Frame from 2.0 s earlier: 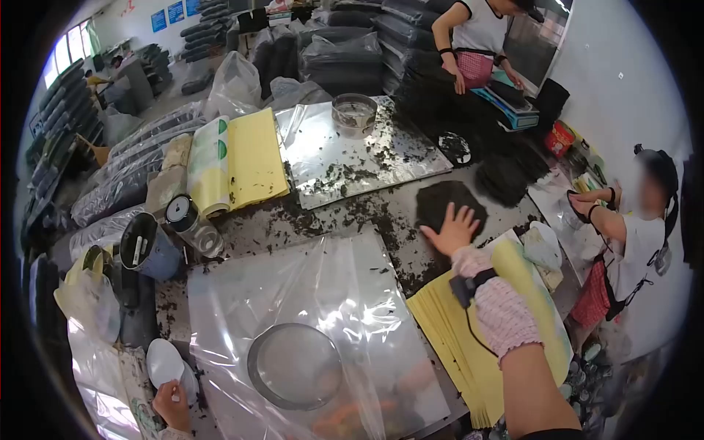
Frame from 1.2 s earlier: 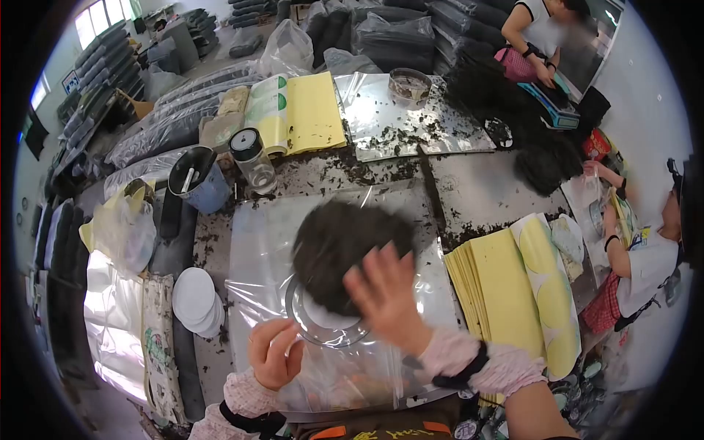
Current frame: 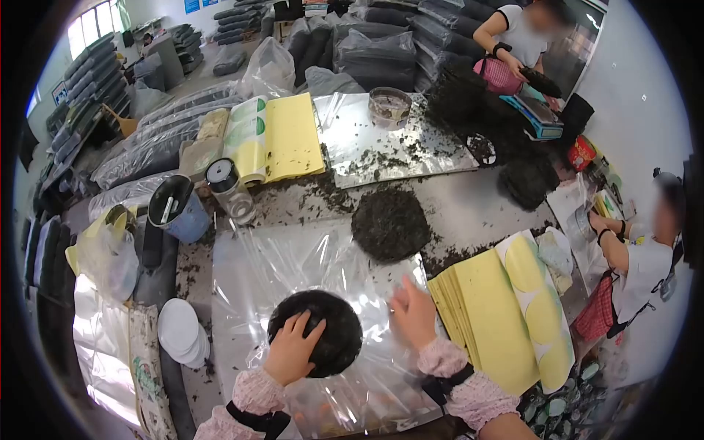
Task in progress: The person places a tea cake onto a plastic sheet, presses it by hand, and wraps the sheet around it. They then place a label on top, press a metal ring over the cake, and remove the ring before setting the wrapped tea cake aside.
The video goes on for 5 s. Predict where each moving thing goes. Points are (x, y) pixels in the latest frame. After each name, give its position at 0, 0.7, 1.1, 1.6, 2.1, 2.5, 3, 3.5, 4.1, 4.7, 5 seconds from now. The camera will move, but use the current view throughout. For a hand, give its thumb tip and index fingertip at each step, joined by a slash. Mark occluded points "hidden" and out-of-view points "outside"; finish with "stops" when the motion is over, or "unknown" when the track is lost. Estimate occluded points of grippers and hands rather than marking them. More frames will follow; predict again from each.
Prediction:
dark round tea cake: (389, 224) (316, 329) (312, 334) (315, 332) (309, 345) (318, 331) (318, 335) (321, 328) (323, 333) (318, 329) (318, 330)
clear plastic sheet: (321, 324) (321, 324) (321, 324) (321, 324) (321, 324) (328, 322) (302, 316) (322, 334) (330, 329) (300, 321) (295, 322)
left hand: (313, 362)/(324, 323) (282, 337)/(273, 310) (313, 351)/(318, 317) (324, 350)/(332, 313) outside (357, 381)/(328, 349) (259, 346)/(244, 329) (318, 346)/(307, 324) (342, 351)/(327, 318) (336, 354)/(329, 321) (334, 352)/(329, 320)
right hand: (393, 302)/(401, 283) (338, 384)/(320, 357) (297, 368)/(288, 319) (309, 361)/(301, 327) (445, 328)/(442, 309) (361, 386)/(376, 344) (308, 346)/(305, 325) (337, 305)/(322, 311) (379, 326)/(377, 315) (510, 369)/(521, 358) (547, 376)/(551, 367)

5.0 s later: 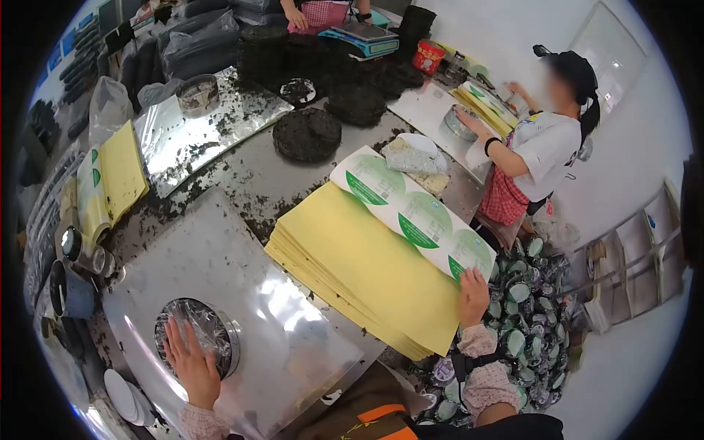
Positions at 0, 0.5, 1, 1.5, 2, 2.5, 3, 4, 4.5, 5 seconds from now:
metal ring mold: (198, 340) (198, 340) (198, 340) (198, 340) (198, 340) (224, 349) (214, 385) (239, 425) (200, 385) (183, 338)
clear plastic sheet: (195, 340) (195, 338) (204, 337) (209, 336) (211, 341) (199, 335) hidden hidden hidden hidden
clear plastic sheet: hidden hidden hidden hidden hidden hidden (179, 357) (203, 358) (195, 357) (205, 329)
round green and white label: (471, 257) (471, 256) (169, 341) (157, 348) (171, 347) (166, 358) hidden hidden hidden hidden
left hand: (207, 355)/(185, 327) (206, 353)/(184, 325) (212, 351)/(192, 327) (167, 352)/(151, 334) (196, 341)/(175, 315) (178, 369)/(162, 355) (189, 401)/(180, 393) outside outside (133, 402)/(125, 397)
right hand: (464, 285)/(463, 275) (478, 268)/(477, 265) (215, 373)/(185, 329) (179, 360)/(153, 326) (192, 373)/(167, 346) (189, 354)/(166, 323) (217, 410)/(203, 404) (288, 434)/(276, 423) (241, 409)/(231, 385) (320, 391)/(294, 388)

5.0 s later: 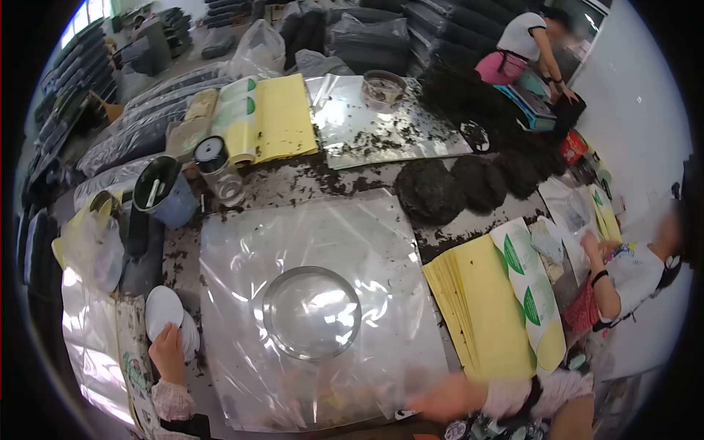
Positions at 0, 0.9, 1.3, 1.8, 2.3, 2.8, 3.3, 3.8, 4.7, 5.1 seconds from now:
dark round tea cake: (429, 189) (433, 183) (307, 315) (312, 317) (310, 314) (314, 312) hidden hidden hidden hidden
dark round tea cake: hidden hidden (428, 192) (428, 192) (428, 192) (426, 182) (313, 312) (313, 309) (315, 331) (316, 317)
white paper disc: (164, 311) (299, 316) hidden hidden hidden hidden hidden hidden hidden hidden
left hand: (178, 333)/(173, 324) (297, 349)/(303, 337) (304, 361)/(286, 336) (309, 350)/(294, 283) (316, 340)/(301, 285) (324, 313)/(324, 290) (278, 309)/(269, 285) (322, 318)/(332, 284) (195, 337)/(198, 336) (312, 350)/(297, 330)
right hand: (422, 407)/(405, 397) (437, 192)/(446, 166) (335, 363)/(318, 338) (326, 348)/(316, 281) (323, 316)/(327, 281) (428, 208)/(423, 190) (325, 363)/(311, 313) (298, 344)/(291, 293) (443, 307)/(432, 282) (338, 365)/(360, 296)

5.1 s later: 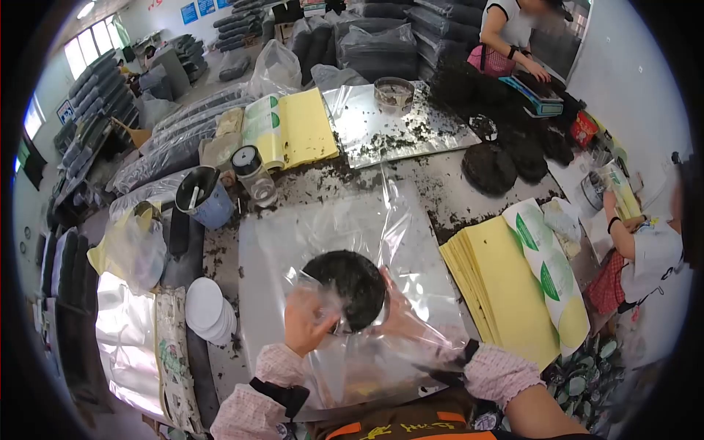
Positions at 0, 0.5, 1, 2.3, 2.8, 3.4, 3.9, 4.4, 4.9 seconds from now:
metal ring mold: (343, 293) (343, 293) (343, 293) (343, 293) (343, 293) (343, 293) (343, 293) (412, 310) (342, 342)
clear plastic sheet: (350, 297) (341, 295) (341, 296) (332, 299) (341, 295) (343, 304) (339, 296) (349, 290) hidden
round green and white label: (556, 278) (556, 278) (556, 278) (606, 291) (335, 287) (335, 282) (337, 294) (333, 297) hidden
left hand: (339, 321)/(325, 302) (341, 289)/(322, 261) (330, 283)/(315, 261) (362, 309)/(340, 273) (362, 312)/(358, 289) (358, 299)/(349, 263) (307, 293)/(301, 279) (375, 316)/(375, 299) (293, 343)/(288, 335)
right hand: (362, 334)/(380, 271) (343, 301)/(334, 274) (343, 303)/(335, 286) (589, 290)/(592, 284) (358, 323)/(356, 282) (326, 312)/(312, 276) (324, 322)/(316, 278) (356, 295)/(353, 267) (338, 355)/(324, 342)

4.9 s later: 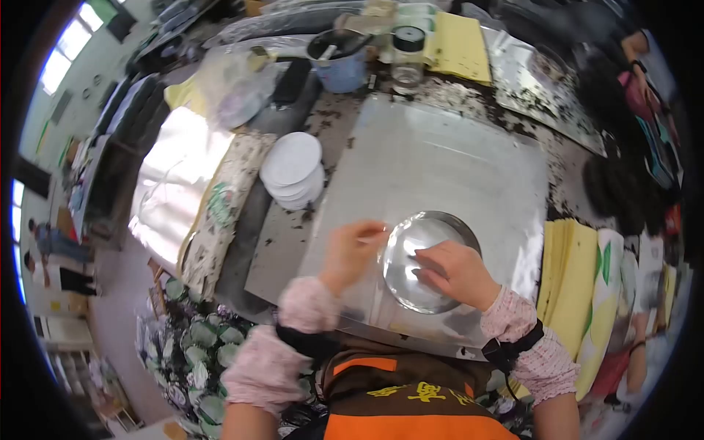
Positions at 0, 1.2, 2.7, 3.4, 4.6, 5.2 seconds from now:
metal ring mold: (431, 262) (420, 265) (459, 216) stops
dark round tea cake: hidden hidden (626, 192) (561, 163) (459, 200) (470, 200)
left hand: (387, 238)/(386, 227) (328, 288)/(326, 283) (297, 182)/(295, 181) (291, 180)/(291, 176) (418, 217)/(413, 183) (450, 219)/(450, 149)
right hand: (427, 273)/(421, 252) (427, 316)/(444, 302) (633, 210)/(630, 227) (582, 182)/(582, 183) (503, 213)/(506, 208) (503, 245)/(538, 176)

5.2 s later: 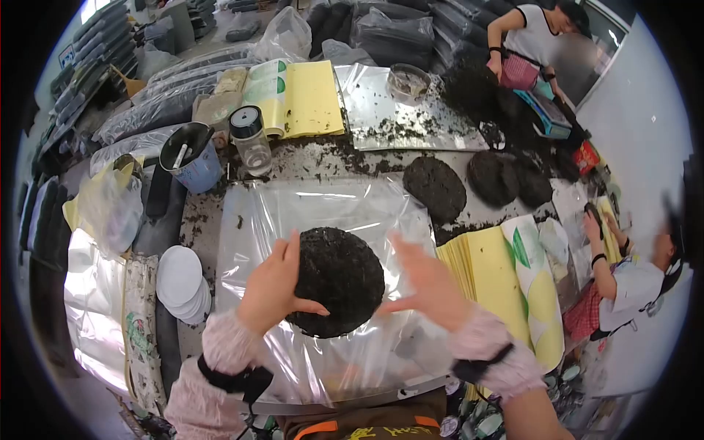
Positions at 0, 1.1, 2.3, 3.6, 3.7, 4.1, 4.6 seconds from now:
dark round tea cake: (435, 188) (437, 182) (331, 286) (347, 288) (347, 288) (356, 286) (360, 290)
clear plastic sheet: (330, 286) (330, 286) (330, 286) (323, 273) (332, 283) (336, 298) (323, 306)
left hand: (320, 306)/(297, 240) (348, 303)/(343, 266) (335, 301)/(356, 268) (328, 295)/(295, 256) (355, 299)/(339, 267) (331, 292)/(318, 263) (350, 317)/(343, 278)
right hand: (382, 309)/(394, 235) (435, 218)/(440, 192) (318, 324)/(311, 282) (346, 301)/(340, 276) (346, 307)/(338, 283) (338, 300)/(336, 288) (499, 258)/(500, 252)

